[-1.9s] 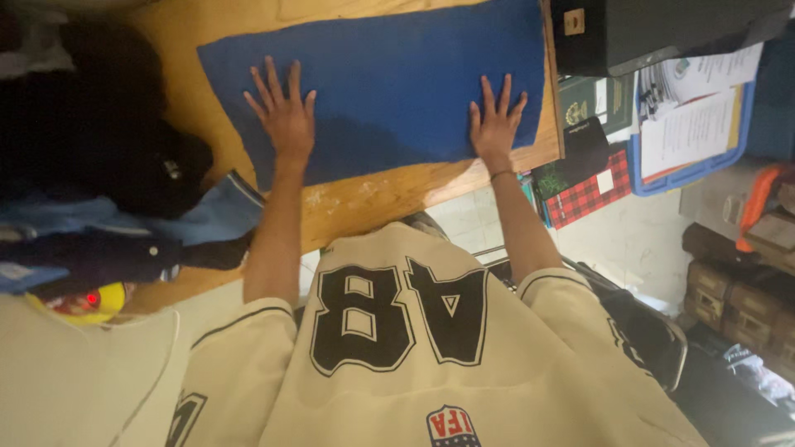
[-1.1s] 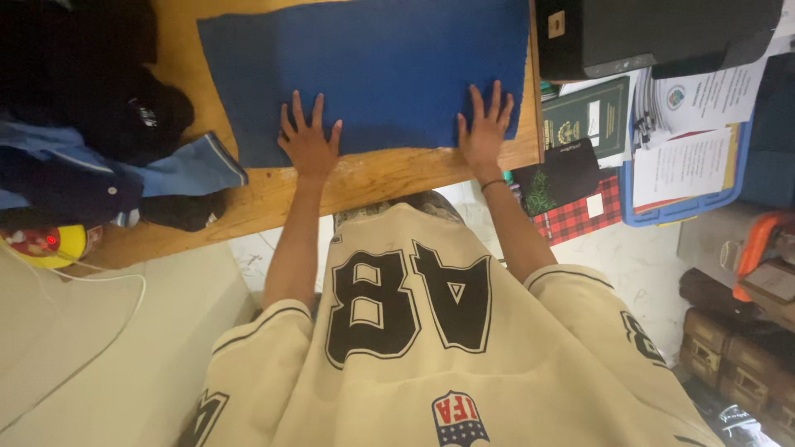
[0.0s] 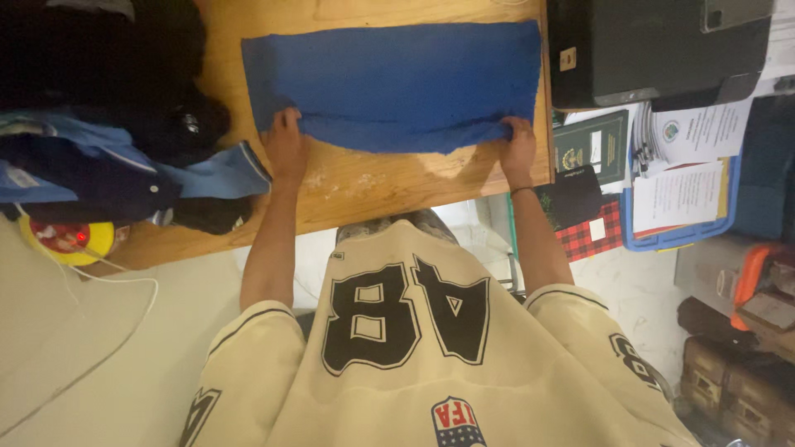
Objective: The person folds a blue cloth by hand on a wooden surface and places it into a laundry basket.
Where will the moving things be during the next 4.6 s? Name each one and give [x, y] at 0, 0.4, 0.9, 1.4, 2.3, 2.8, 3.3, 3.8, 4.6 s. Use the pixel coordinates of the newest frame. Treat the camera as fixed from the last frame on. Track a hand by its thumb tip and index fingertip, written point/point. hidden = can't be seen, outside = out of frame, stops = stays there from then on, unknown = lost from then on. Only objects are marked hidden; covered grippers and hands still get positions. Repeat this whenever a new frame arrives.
blue cloth: [395, 84] [401, 117] [403, 113] [398, 90] [404, 89] [407, 91] [409, 83] [412, 62] [398, 73]
left hand: [301, 135]/[296, 116] [276, 114]/[274, 92] [284, 55]/[265, 31] [272, 69]/[264, 68] [286, 103]/[265, 105] [285, 131]/[259, 105] [369, 146]/[359, 72] [372, 94]/[345, 49] [413, 111]/[408, 76]
right hand: [508, 139]/[505, 121] [554, 141]/[550, 121] [529, 78]/[545, 57] [518, 119]/[531, 122] [527, 140]/[533, 134] [496, 134]/[508, 121] [466, 120]/[484, 101] [474, 82]/[493, 60] [454, 110]/[460, 84]

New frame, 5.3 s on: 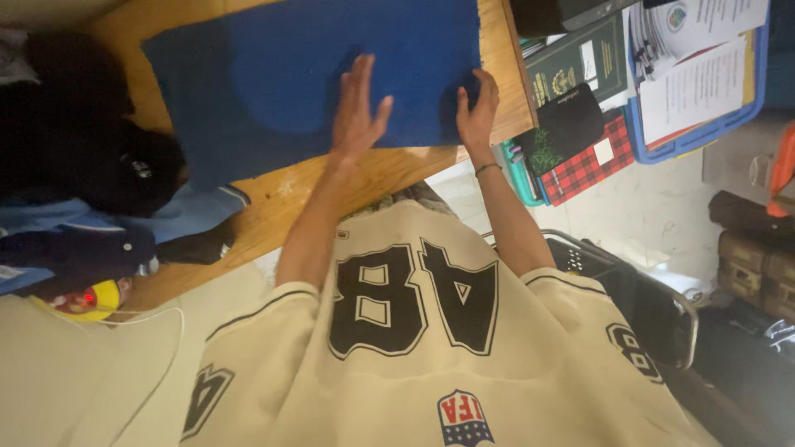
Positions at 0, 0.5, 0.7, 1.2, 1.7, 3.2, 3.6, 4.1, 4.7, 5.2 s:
blue cloth: [320, 81] [305, 91] [303, 94] [295, 89] [296, 88] [307, 70] [362, 45] [375, 52] [419, 97] [408, 116]
left hand: [388, 95]/[367, 57] [418, 81]/[390, 51] [401, 79]/[391, 57] [362, 87]/[377, 70] [334, 79]/[353, 61] [358, 71]/[315, 39] [387, 79]/[384, 35] [397, 133]/[397, 95] [378, 118]/[365, 86] [354, 133]/[348, 119]
right hand: [459, 91]/[470, 73] [459, 92]/[472, 78] [449, 84]/[457, 59] [386, 95]/[379, 83] [413, 91]/[422, 79] [384, 89]/[375, 56] [382, 144]/[393, 118] [416, 149]/[425, 124] [419, 169]/[435, 157] [429, 183]/[437, 175]

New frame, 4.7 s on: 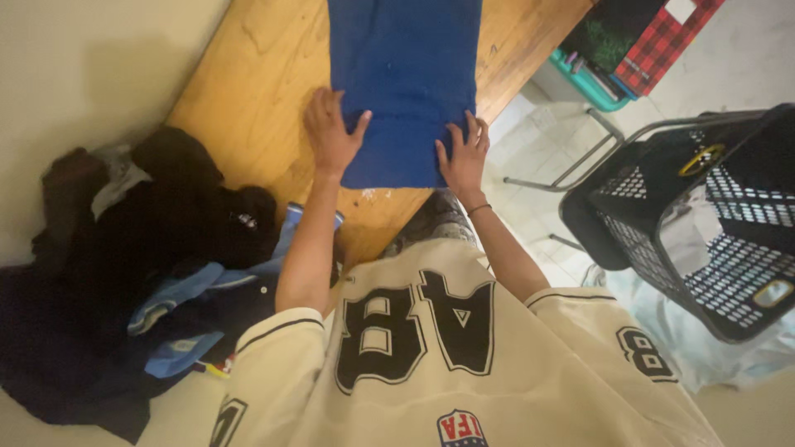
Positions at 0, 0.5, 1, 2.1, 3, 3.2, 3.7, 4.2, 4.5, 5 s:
blue cloth: [402, 75] [404, 97] [399, 96] [407, 97] [396, 49] [393, 40] [389, 29] [377, 28] [369, 30] [358, 36]
left hand: [371, 116]/[345, 93] [360, 140]/[351, 129] [347, 125]/[346, 127] [364, 185]/[364, 149] [325, 69]/[325, 60] [326, 60]/[321, 55] [326, 75]/[324, 79] [382, 72]/[371, 41] [363, 81]/[348, 49] [345, 80]/[326, 49]
right hand: [438, 143]/[448, 124] [457, 151]/[462, 139] [458, 146]/[458, 137] [464, 173]/[451, 149] [469, 64]/[470, 59] [464, 52]/[470, 48] [463, 46]/[471, 29] [399, 75]/[395, 46] [411, 78]/[412, 46] [412, 63]/[415, 32]

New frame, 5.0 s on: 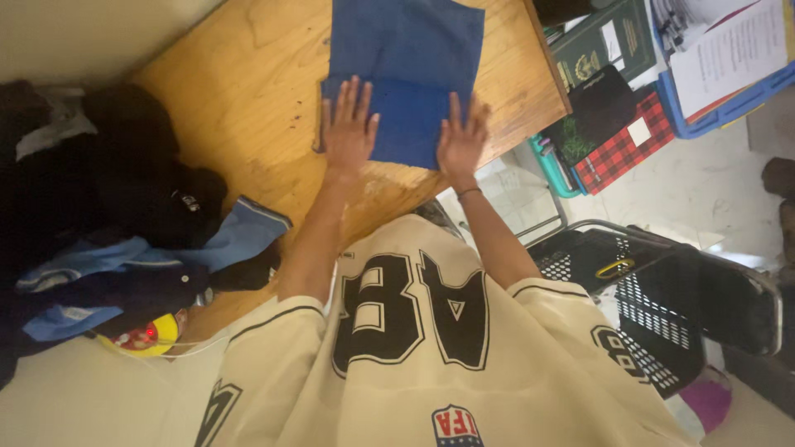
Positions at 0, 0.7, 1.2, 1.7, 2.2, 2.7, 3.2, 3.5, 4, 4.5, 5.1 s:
blue cloth: [401, 79] [401, 81] [421, 87] [428, 99] [451, 77] [444, 73] [436, 62] [439, 59] [440, 67] [403, 80] [422, 111]
left hand: [378, 113]/[370, 81] [366, 119]/[355, 88] [383, 154]/[375, 119] [371, 156]/[367, 126] [392, 88]/[381, 77] [384, 58]/[377, 52] [375, 36]/[366, 34] [400, 32]/[383, 16] [432, 59]/[426, 28] [413, 109]/[399, 138] [376, 122]/[359, 121]
right hand: [442, 118]/[452, 93] [430, 126]/[443, 99] [441, 156]/[455, 130] [453, 175]/[467, 151] [502, 130]/[510, 118] [486, 115]/[502, 95] [495, 48]/[507, 44] [474, 44]/[493, 14] [476, 63]/[483, 34] [477, 91]/[481, 85] [484, 104]/[483, 107]

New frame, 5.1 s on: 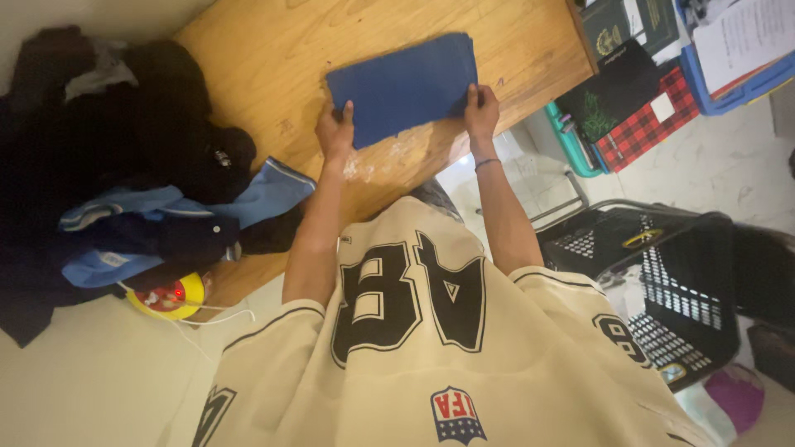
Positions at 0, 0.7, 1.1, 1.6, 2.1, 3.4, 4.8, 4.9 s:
blue cloth: [404, 89] [429, 121] [432, 140] [430, 147] [430, 132] [409, 90] [391, 127] [391, 127]
left hand: [353, 100]/[336, 98] [432, 82]/[424, 66] [431, 84]/[430, 73] [430, 80]/[426, 78] [419, 59]/[415, 62] [353, 105]/[351, 103] [392, 65]/[386, 58] [390, 62]/[384, 56]
right hand: [471, 84]/[471, 88] [462, 101]/[482, 94] [464, 91]/[470, 84] [469, 83]/[471, 81] [459, 71]/[462, 71] [471, 88]/[479, 79] [427, 60]/[425, 54] [427, 78]/[429, 61]

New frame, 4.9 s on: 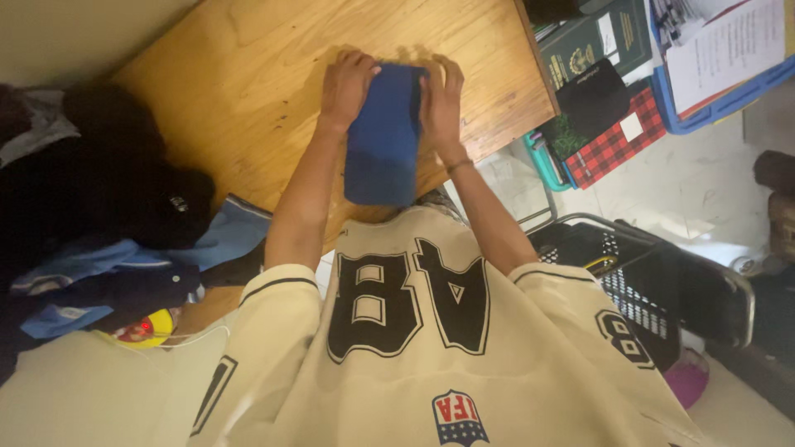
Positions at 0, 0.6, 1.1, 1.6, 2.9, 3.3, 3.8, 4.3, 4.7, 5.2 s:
blue cloth: [384, 134] [410, 104] [406, 99] [412, 102] [403, 104] [407, 106] [406, 109] [410, 108] [426, 117] [462, 164]
left hand: [382, 69]/[376, 64] [346, 86]/[334, 83] [355, 78]/[346, 77] [403, 95]/[401, 62] [355, 81]/[327, 64] [356, 85]/[339, 68] [351, 88]/[341, 69] [369, 91]/[349, 65] [385, 95]/[368, 67] [420, 127]/[418, 98]
right hand: [420, 85]/[421, 69] [467, 111]/[478, 102] [467, 86]/[477, 71] [436, 97]/[442, 68] [472, 95]/[462, 87] [451, 106]/[487, 77] [462, 108]/[474, 83] [453, 105]/[477, 81] [485, 111]/[495, 92] [535, 181]/[537, 157]

